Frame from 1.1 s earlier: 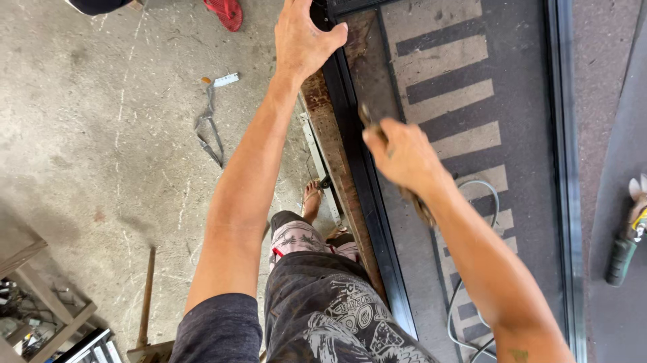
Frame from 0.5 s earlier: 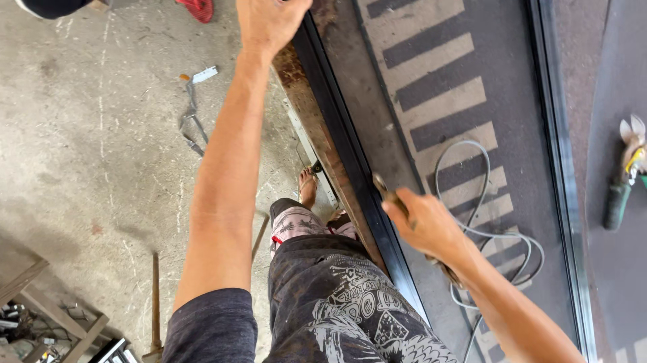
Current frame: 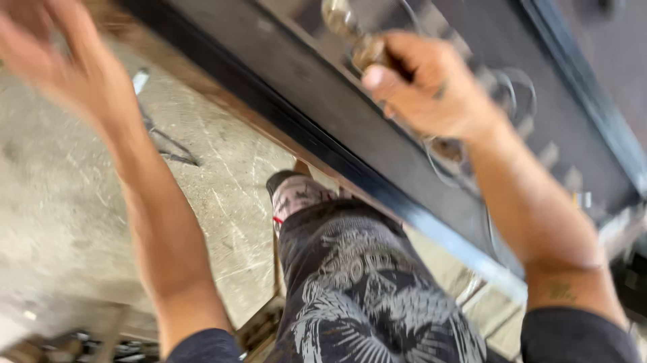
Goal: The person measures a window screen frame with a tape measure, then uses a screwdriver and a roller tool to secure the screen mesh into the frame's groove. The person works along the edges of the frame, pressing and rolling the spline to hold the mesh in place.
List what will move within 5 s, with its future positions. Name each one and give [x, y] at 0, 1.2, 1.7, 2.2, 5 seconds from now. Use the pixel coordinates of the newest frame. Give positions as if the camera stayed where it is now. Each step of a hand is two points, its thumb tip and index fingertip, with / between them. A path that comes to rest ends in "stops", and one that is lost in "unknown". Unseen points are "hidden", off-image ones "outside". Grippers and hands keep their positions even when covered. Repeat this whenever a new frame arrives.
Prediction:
metal spline roller tool: [392, 81] [536, 302] [537, 301] [545, 298] [530, 289]
gray rubber spline cord: [500, 111] [448, 157] [481, 144] stops
right hand: [373, 84]/[369, 73] [527, 299]/[529, 288] [530, 300]/[526, 287] [537, 296]/[538, 285] [491, 274]/[498, 261]

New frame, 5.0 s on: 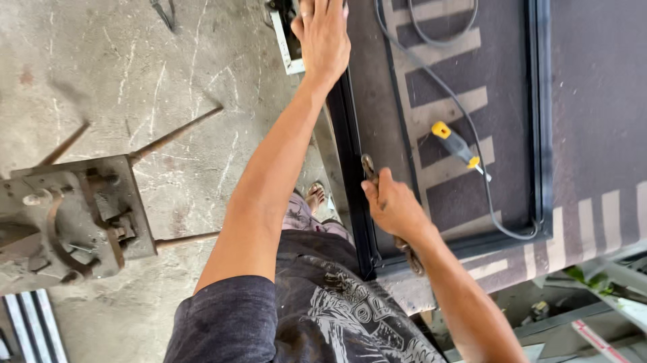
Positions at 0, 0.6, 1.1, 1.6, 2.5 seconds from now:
metal spline roller tool: [391, 214] [388, 161] [398, 232] [390, 180] [387, 173]
right hand: [363, 165]/[378, 163] [366, 148]/[382, 152] [369, 171]/[385, 166] [367, 153]/[383, 157] [362, 144]/[381, 149]

